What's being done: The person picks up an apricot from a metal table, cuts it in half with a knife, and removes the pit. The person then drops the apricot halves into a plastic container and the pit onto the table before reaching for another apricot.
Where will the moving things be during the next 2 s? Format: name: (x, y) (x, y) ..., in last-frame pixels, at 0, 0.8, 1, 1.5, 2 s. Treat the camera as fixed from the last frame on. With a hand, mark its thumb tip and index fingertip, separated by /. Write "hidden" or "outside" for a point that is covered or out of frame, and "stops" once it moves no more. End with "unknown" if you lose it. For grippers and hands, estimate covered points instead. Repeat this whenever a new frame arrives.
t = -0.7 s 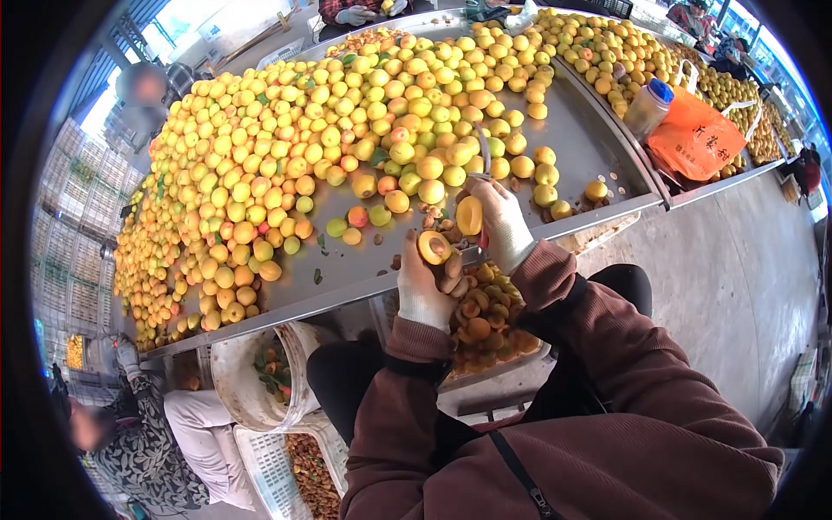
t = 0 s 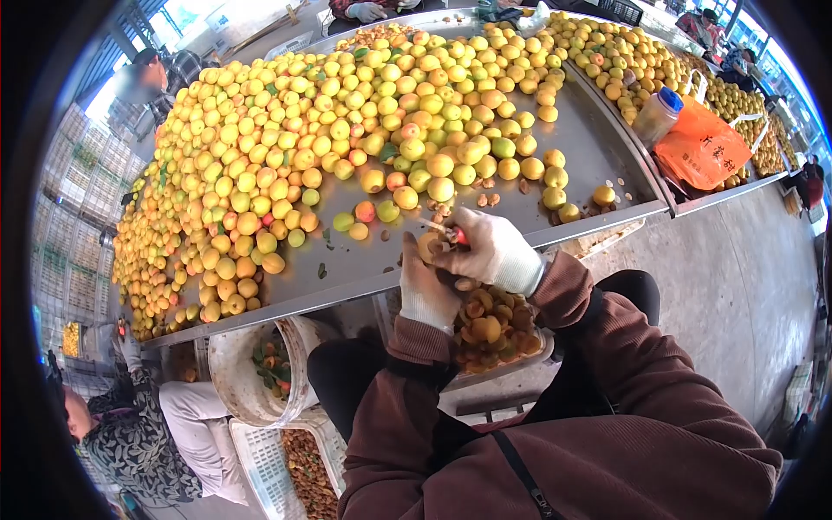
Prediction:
knife with curved blade: (445, 230) (542, 158) (537, 181) (520, 161) (517, 155)
apricot half with pit: (430, 246) (471, 253) (471, 256) (452, 254) hidden
left hand: (407, 230)/(453, 223) (458, 231)/(477, 235) (488, 249)/(470, 231) (438, 225)/(456, 233) (433, 223)/(445, 221)
right hand: (442, 250)/(452, 231) (496, 168)/(502, 192) (485, 173)/(491, 198) (488, 161)/(497, 179) (473, 162)/(486, 187)

